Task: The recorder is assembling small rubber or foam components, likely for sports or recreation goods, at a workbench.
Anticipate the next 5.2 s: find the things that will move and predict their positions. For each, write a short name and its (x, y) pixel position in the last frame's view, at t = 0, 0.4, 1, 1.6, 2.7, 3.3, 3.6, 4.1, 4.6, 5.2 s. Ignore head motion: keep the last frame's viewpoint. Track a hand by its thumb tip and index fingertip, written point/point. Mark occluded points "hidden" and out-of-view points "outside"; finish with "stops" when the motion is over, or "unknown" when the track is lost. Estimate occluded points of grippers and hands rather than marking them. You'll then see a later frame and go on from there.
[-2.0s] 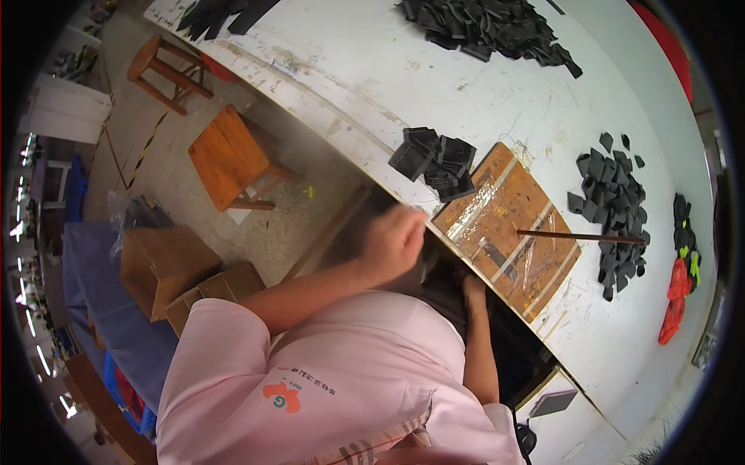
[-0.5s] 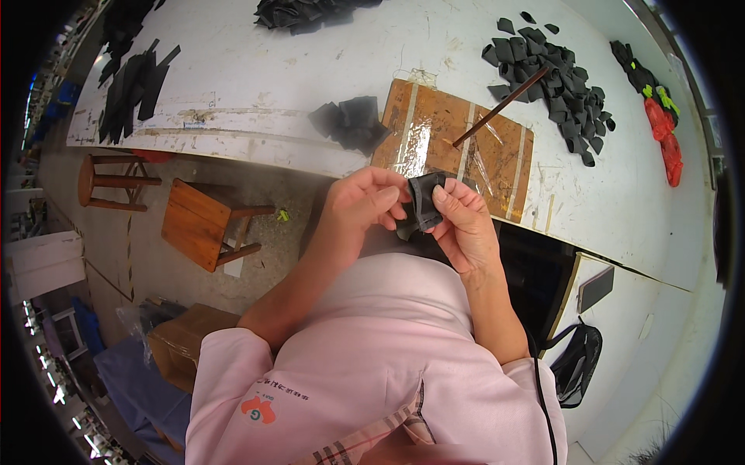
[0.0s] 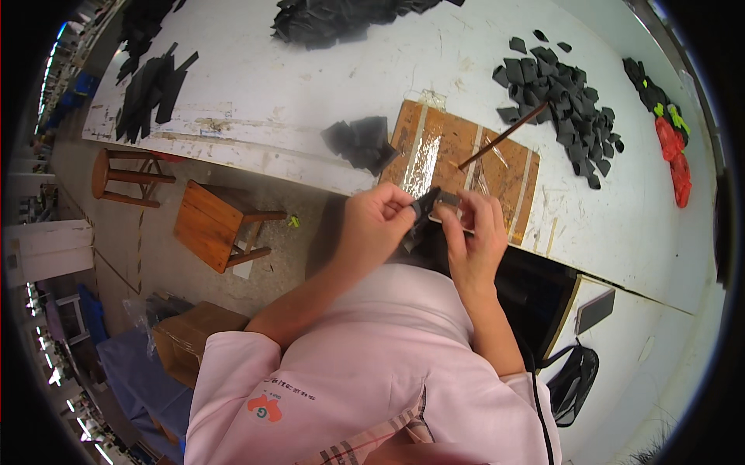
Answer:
black fabric sleeve: (424, 209) (454, 186) (483, 177) (482, 152) (479, 138) (477, 136) (482, 139) (567, 119) (558, 179) (558, 179)
black fabric sleeve: hidden hidden hidden hidden hidden hidden hidden hidden (357, 134) (432, 154)
left hand: (413, 211)/(413, 209) (449, 193)/(450, 186) (481, 152)/(494, 139) (490, 128)/(500, 119) (508, 112)/(501, 100) (495, 124)/(499, 108) (513, 124)/(524, 116) (431, 127)/(431, 107) (364, 140)/(353, 133) (432, 166)/(434, 155)
right hand: (444, 211)/(456, 201) (463, 201)/(469, 193) (530, 154)/(517, 172) (521, 119)/(512, 144) (518, 143)/(521, 128) (511, 147)/(519, 133) (519, 146)/(525, 133) (585, 112)/(569, 113) (491, 173)/(490, 170) (442, 174)/(449, 168)

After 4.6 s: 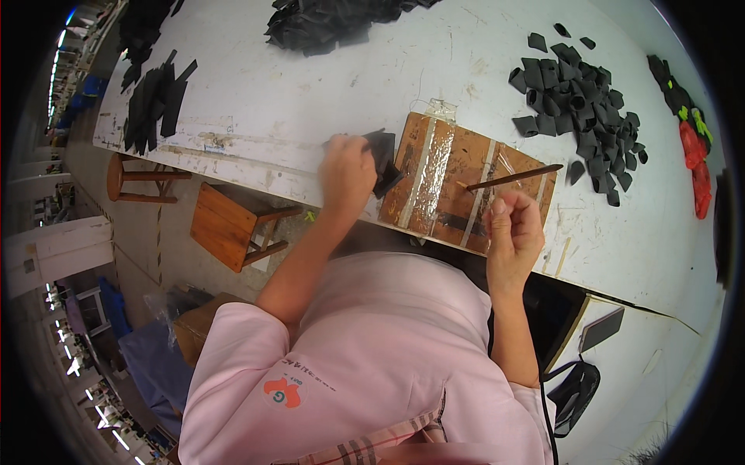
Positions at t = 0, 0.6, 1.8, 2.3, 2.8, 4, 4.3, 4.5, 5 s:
black fabric sleeve: (363, 146) (432, 179) (454, 198) (471, 202) (485, 174) (465, 141) (475, 155) (471, 158) (481, 150)
left hand: (371, 153)/(359, 145) (436, 194)/(440, 178) (457, 195)/(456, 176) (473, 188)/(486, 181) (497, 156)/(508, 148) (502, 128)/(508, 123) (488, 134)/(498, 135) (491, 136)/(497, 138) (498, 160)/(505, 161)
right hand: (500, 201)/(499, 196) (446, 202)/(454, 196) (474, 204)/(484, 195) (513, 201)/(499, 219) (541, 153)/(531, 178) (523, 182)/(536, 168) (528, 181)/(536, 171) (521, 185)/(533, 174) (529, 173)/(536, 171)

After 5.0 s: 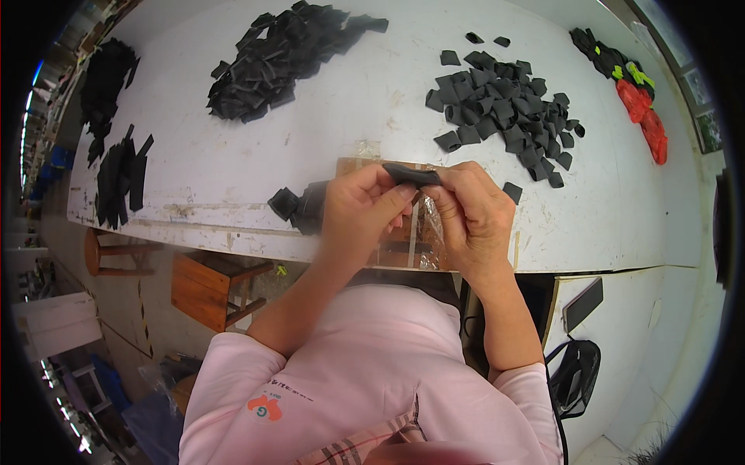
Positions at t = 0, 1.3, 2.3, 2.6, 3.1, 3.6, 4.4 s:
black fabric sleeve: (412, 176) (498, 50) stops
black fabric sleeve: (283, 203) (280, 211) (392, 258) (386, 235) (390, 238) (419, 203) (432, 182)
left hand: (403, 185)/(413, 184) (275, 220)/(279, 209) (380, 248)/(384, 246) (385, 240)/(381, 238) (380, 229)/(383, 211) (389, 171)/(418, 165) (406, 180)/(413, 171)
right hand: (432, 188)/(436, 184) (381, 249)/(383, 245) (411, 231)/(401, 235) (401, 244)/(414, 226) (406, 230)/(412, 229) (452, 163)/(448, 191) (422, 197)/(431, 180)

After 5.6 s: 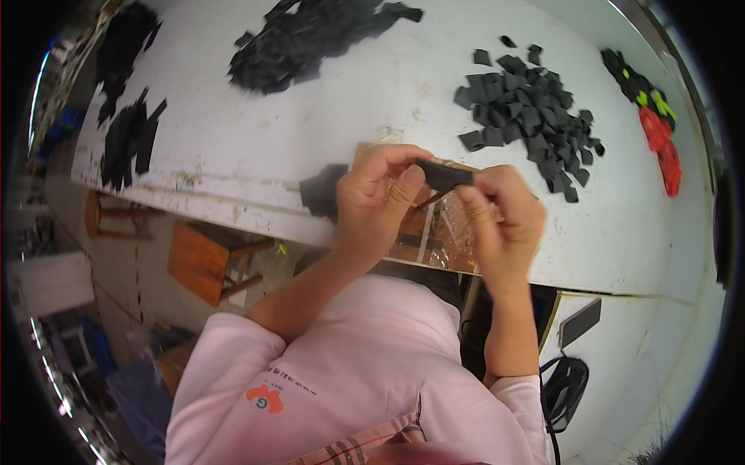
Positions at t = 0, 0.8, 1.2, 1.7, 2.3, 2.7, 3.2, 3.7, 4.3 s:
black fabric sleeve: hidden (306, 174) (347, 193) (385, 204) (409, 199) (419, 220) (416, 211) (429, 231) (464, 184)
left hand: (411, 171)/(421, 162) (299, 173)/(293, 172) (334, 184)/(339, 184) (377, 195)/(378, 196) (392, 214)/(393, 210) (402, 229)/(411, 196) (405, 207)/(405, 198) (422, 234)/(419, 216) (441, 161)/(454, 149)
right hand: (469, 187)/(473, 184) (379, 240)/(380, 243) (359, 230)/(370, 216) (394, 227)/(402, 231) (409, 226)/(414, 214) (426, 228)/(430, 220) (426, 225)/(437, 216) (440, 224)/(444, 218) (492, 159)/(480, 190)

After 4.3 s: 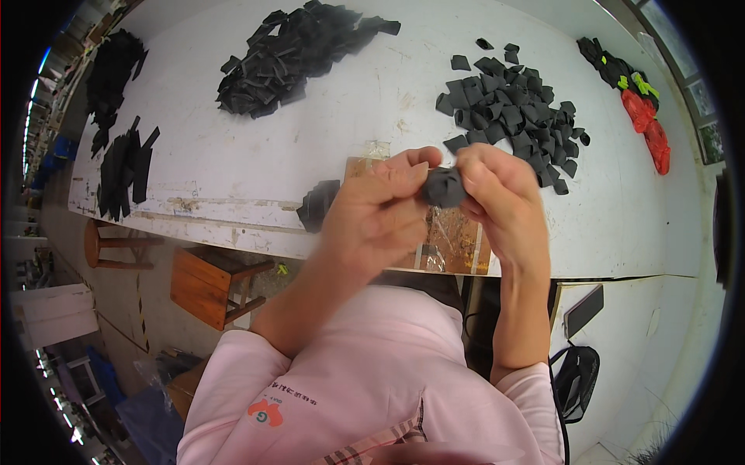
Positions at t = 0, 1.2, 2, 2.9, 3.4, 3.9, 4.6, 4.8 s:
black fabric sleeve: (443, 187) (454, 192) (423, 166) hidden hidden hidden hidden hidden
black fabric sleeve: hidden hidden hidden hidden (318, 206) (398, 240) (394, 220) (395, 214)
left hand: (420, 168)/(430, 156) (449, 177)/(454, 169) (380, 139)/(399, 144) (321, 189)/(313, 184) (313, 205)/(313, 203) (376, 242)/(375, 228) (389, 235)/(388, 233) (384, 228)/(384, 226)
right hand: (467, 160)/(460, 191) (435, 204)/(454, 181) (443, 189)/(451, 177) (525, 143)/(512, 141) (406, 236)/(402, 241) (403, 220)/(399, 210) (400, 240)/(405, 231) (404, 226)/(406, 220)

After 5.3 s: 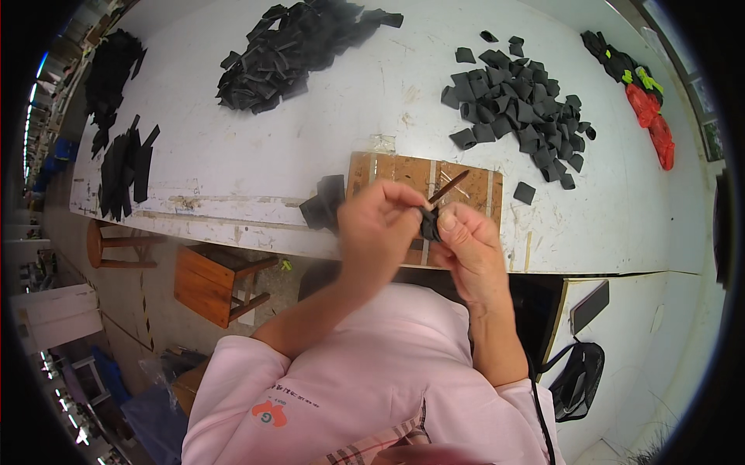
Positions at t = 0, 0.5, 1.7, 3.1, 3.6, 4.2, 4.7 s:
black fabric sleeve: (430, 224) (441, 188) (426, 184) (444, 69) stops
black fabric sleeve: hidden hidden hidden (338, 204) (408, 216) (436, 219) (442, 189)
left hand: (410, 208)/(416, 195) (417, 168)/(437, 153) (415, 168)/(423, 165) (346, 218)/(342, 215) (398, 222)/(399, 216) (413, 206)/(419, 195) (416, 168)/(433, 158)
right hand: (445, 216)/(434, 234) (465, 155)/(463, 182) (454, 192)/(461, 188) (426, 232)/(419, 238) (414, 225)/(418, 217) (454, 205)/(448, 233) (469, 160)/(466, 193)

